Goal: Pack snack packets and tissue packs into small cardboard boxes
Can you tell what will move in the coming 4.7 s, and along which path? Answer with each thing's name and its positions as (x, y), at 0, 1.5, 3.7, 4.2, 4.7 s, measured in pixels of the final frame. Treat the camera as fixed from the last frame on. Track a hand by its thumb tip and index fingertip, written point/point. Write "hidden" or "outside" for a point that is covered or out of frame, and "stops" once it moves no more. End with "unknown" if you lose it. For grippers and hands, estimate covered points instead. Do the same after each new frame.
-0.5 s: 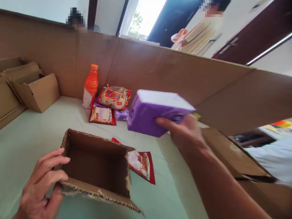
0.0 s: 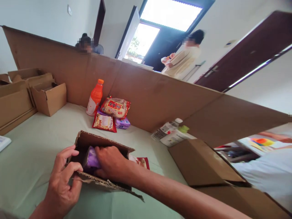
small cardboard box: (104, 164) (106, 164) (187, 153) stops
small cardboard box: (50, 98) (50, 98) (53, 100) (69, 115) (94, 156)
purple tissue pack: (94, 158) (106, 156) hidden hidden hidden
red and white snack packet: (141, 163) (141, 163) hidden (129, 160) (147, 180)
left hand: (75, 167)/(82, 172) (79, 156)/(78, 139) (51, 101)/(45, 92) (62, 125)/(59, 126) (70, 165)/(75, 162)
right hand: (98, 172)/(97, 155) (123, 164)/(115, 151) unknown

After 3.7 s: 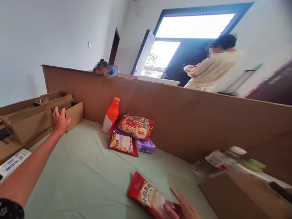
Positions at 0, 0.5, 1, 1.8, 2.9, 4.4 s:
small cardboard box: (71, 116) (88, 133) (116, 190) (117, 191) (125, 193) (123, 187)
red and white snack packet: hidden (157, 199) outside (189, 157) (114, 189) (114, 189)
left hand: (68, 118)/(65, 110) (75, 145)/(73, 145) (80, 195)/(86, 192) (85, 194)/(90, 192) (87, 196)/(96, 192) (92, 182)/(96, 169)

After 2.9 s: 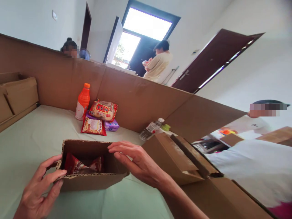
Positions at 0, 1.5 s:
left hand: (58, 179)/(66, 172) (63, 165)/(67, 154)
right hand: (111, 155)/(104, 155) (114, 141)/(108, 135)

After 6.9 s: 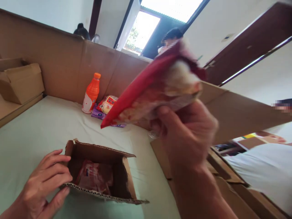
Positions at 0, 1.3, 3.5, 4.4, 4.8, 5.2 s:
small cardboard box: hidden (102, 176) (165, 151) stops
small cardboard box: (22, 82) (22, 82) (22, 82) (45, 109) (92, 174) (91, 151)
red-edged snack packet: (153, 88) (98, 175) hidden hidden hidden hidden
right hand: (150, 109)/(155, 113) (118, 164)/(108, 150) (120, 156)/(119, 146) (86, 157)/(84, 151) (119, 156)/(110, 150) (121, 147)/(114, 144)

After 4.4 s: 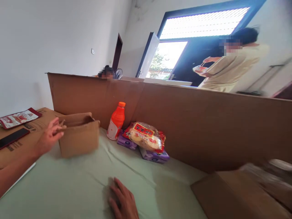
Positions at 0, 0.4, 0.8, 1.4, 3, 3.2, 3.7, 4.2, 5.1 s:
small cardboard box: (78, 134) outside (119, 188) hidden (118, 217) (127, 218) (128, 215) outside (140, 214)
red and clear rice cracker bag: (145, 136) (145, 136) (145, 136) (147, 134) (127, 179) (124, 184) (119, 184) (121, 182) (121, 182)
left hand: (64, 132)/(64, 131) (75, 214)/(79, 211) unknown
right hand: (113, 196)/(111, 186) (163, 211)/(146, 196) (165, 196)/(152, 188) (159, 135)/(159, 138) (155, 207)/outside (153, 208)/(163, 218) (165, 210)/outside outside outside/(160, 199)

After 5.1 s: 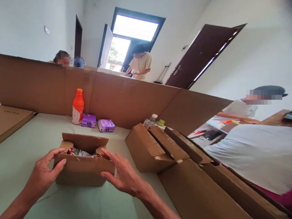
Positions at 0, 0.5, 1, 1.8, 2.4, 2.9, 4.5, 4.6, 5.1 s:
small cardboard box: (84, 161) (83, 161) (83, 159) (183, 209) (183, 209) (183, 209) (196, 210) (193, 207) (202, 206)
left hand: (64, 159)/(63, 151) (66, 158)/(69, 147) (66, 155)/(71, 149) (81, 190)/(84, 182) (55, 171)/(56, 162) (56, 172)/(57, 162) unknown
right hand: (104, 175)/(101, 151) (94, 174)/(93, 156) (95, 175)/(91, 153) (191, 211)/(212, 198) outside/(101, 208) outside (234, 214)/(214, 203) (211, 206)/(198, 195) (201, 203)/(203, 198)

